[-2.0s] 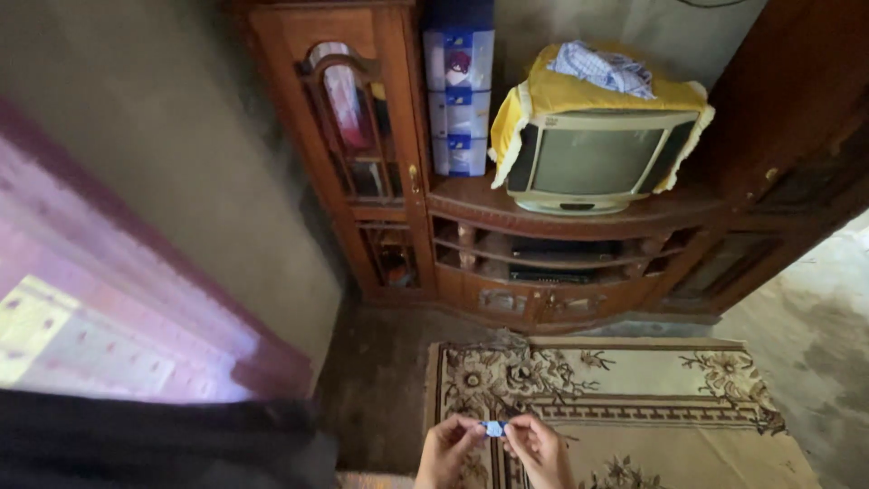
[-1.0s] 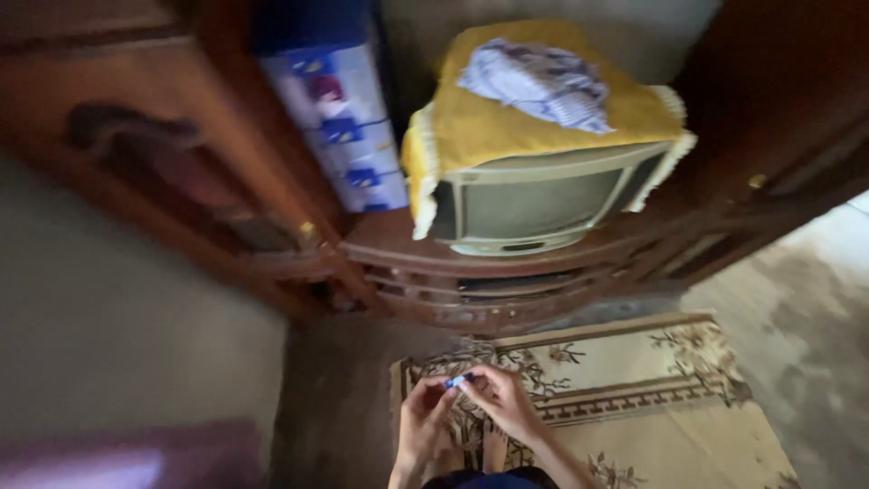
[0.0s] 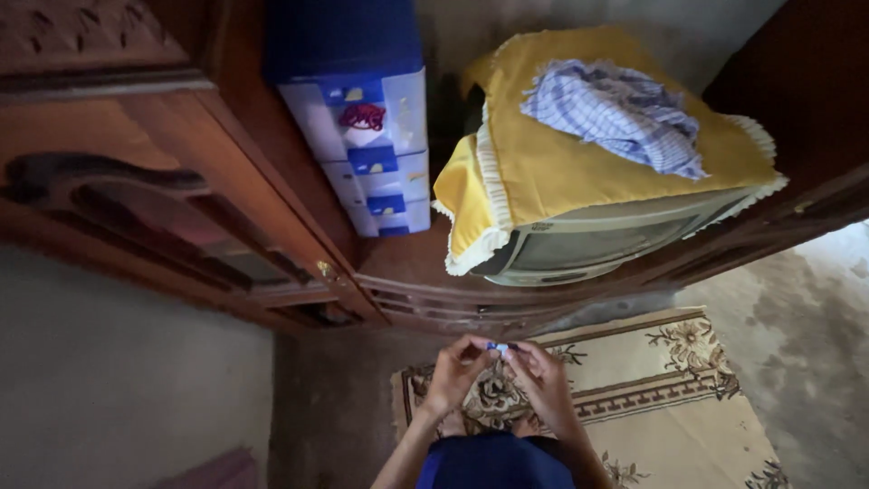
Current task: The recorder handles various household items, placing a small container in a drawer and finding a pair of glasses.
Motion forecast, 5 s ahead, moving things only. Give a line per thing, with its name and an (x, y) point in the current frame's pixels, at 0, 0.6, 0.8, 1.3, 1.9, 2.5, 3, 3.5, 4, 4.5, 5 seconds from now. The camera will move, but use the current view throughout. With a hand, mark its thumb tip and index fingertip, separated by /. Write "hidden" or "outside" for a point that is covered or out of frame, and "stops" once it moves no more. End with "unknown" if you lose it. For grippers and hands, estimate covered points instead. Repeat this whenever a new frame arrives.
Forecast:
small blue and white container: (497, 348) (498, 342) (508, 346) (617, 371) outside outside outside outside outside outside outside
left hand: (493, 356)/(495, 352) (492, 349)/(495, 345) (501, 353)/(501, 350) (604, 365)/(600, 370) outside outside outside outside outside outside outside
right hand: (512, 359)/(508, 350) (514, 354)/(514, 348) (523, 359)/(526, 351) (638, 386)/(631, 385) outside outside outside outside outside outside outside

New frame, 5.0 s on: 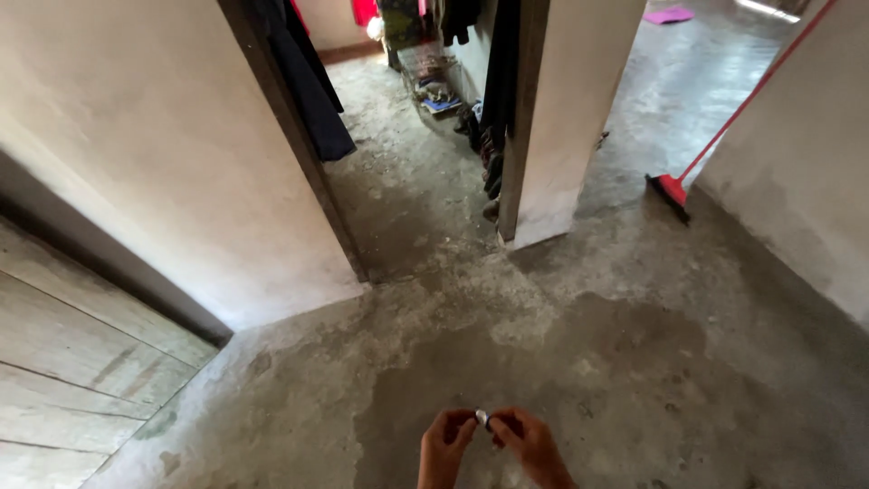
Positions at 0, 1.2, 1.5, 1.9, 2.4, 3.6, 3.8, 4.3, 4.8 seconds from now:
small blue and white container: (482, 417) (464, 229) (474, 188) (477, 167) (442, 132) (397, 83) (383, 77) (343, 68) (318, 59)
left hand: (470, 419)/(470, 416) (455, 219)/(455, 223) (468, 186)/(468, 188) (469, 167)/(469, 170) (437, 130)/(437, 132) (395, 86)/(396, 88) (379, 77)/(380, 81) (339, 68)/(341, 71) (315, 56)/(316, 60)
right hand: (497, 420)/(493, 421) (477, 229)/(475, 235) (483, 184)/(478, 190) (483, 161)/(480, 166) (450, 129)/(448, 135) (401, 76)/(400, 82) (388, 73)/(387, 78) (348, 65)/(347, 70) (322, 57)/(321, 61)

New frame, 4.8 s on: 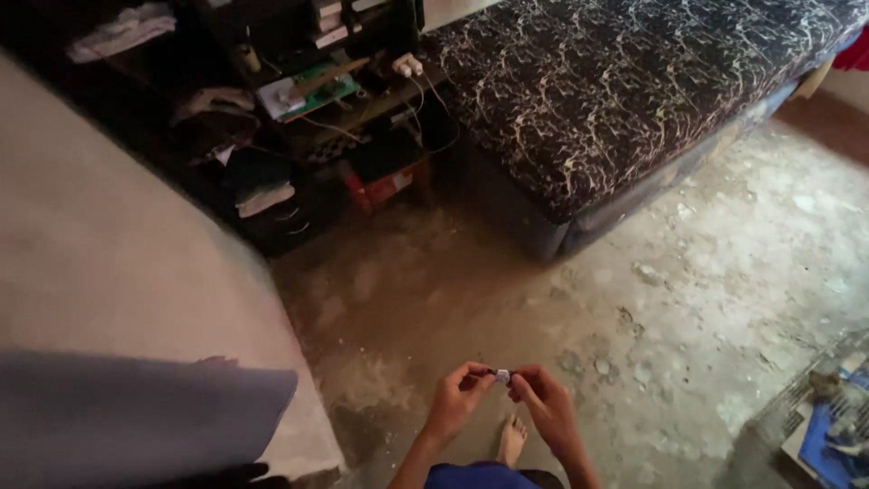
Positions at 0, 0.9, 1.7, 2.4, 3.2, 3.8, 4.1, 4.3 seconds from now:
small blue and white container: (502, 375) (480, 225) (471, 131) (426, 107) (312, 89) hidden hidden hidden
left hand: (491, 377)/(491, 374) (470, 223)/(466, 220) (468, 128)/(467, 129) (424, 111)/(418, 115) (311, 112)/(311, 116) (318, 124)/(316, 127) (326, 129)/(323, 134) (330, 135)/(327, 139)
right hand: (519, 377)/(515, 374) (493, 225)/(490, 228) (481, 130)/(479, 131) (432, 99)/(431, 99) (319, 82)/(317, 88) (268, 66)/(271, 72) (283, 77)/(284, 83) (287, 88)/(287, 94)

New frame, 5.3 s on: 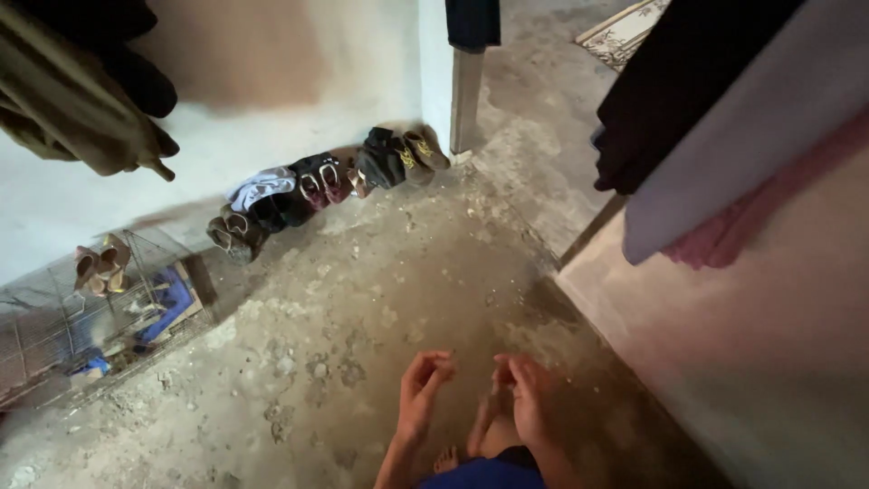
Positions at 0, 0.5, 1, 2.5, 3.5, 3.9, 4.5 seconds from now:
left hand: (444, 368)/(447, 357) (441, 249)/(444, 244) (467, 178)/(467, 177) (612, 10)/(614, 13) outside outside outside
right hand: (520, 360)/(500, 358) (498, 233)/(487, 237) (511, 167)/(507, 167) (662, 7)/(652, 13) outside outside outside

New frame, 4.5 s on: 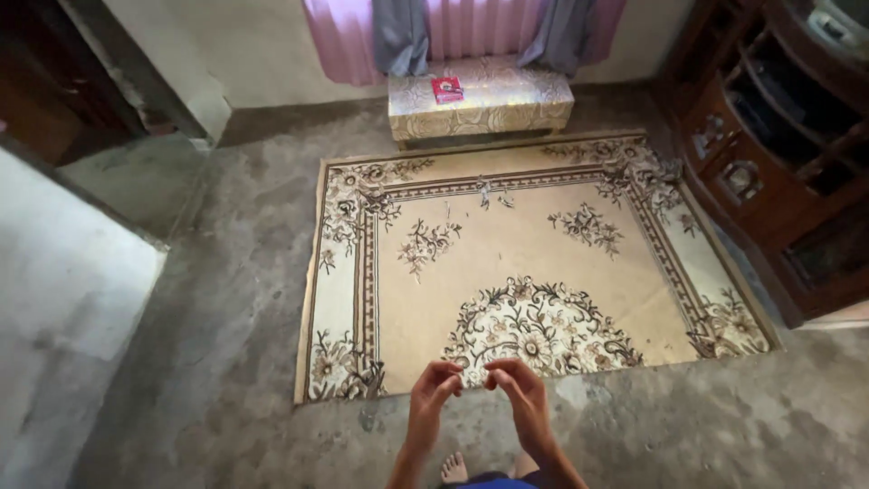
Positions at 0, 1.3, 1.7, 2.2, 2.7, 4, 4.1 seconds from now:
left hand: (454, 381)/(460, 374) (484, 90)/(485, 89) (472, 43)/(474, 44) outside outside (446, 15)/(444, 17) (449, 23)/(447, 25)
right hand: (498, 376)/(487, 373) (515, 91)/(509, 95) (503, 54)/(498, 57) (504, 1)/(500, 5) outside (464, 36)/(462, 39) (462, 55)/(462, 57)

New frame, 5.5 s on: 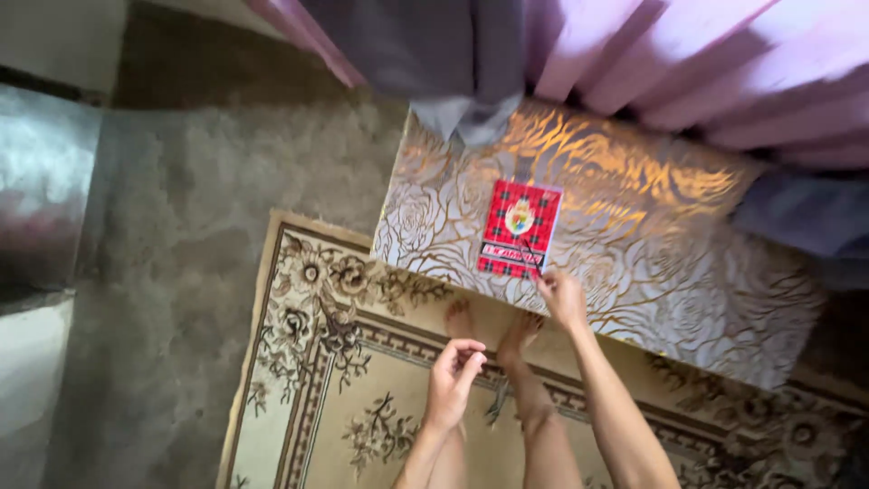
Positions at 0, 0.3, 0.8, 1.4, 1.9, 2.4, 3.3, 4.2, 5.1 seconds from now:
black-framed glasses: (531, 262) (572, 295) (585, 438) (427, 440) outside outside outside outside outside
left hand: (481, 355)/(483, 347) (506, 352)/(509, 338) (551, 455)/(559, 411) outside outside outside outside outside outside
right hand: (536, 279)/(544, 278) (581, 341)/(565, 328) outside/(594, 486) (468, 418)/(453, 418) (336, 428)/(338, 435) outside outside outside outside

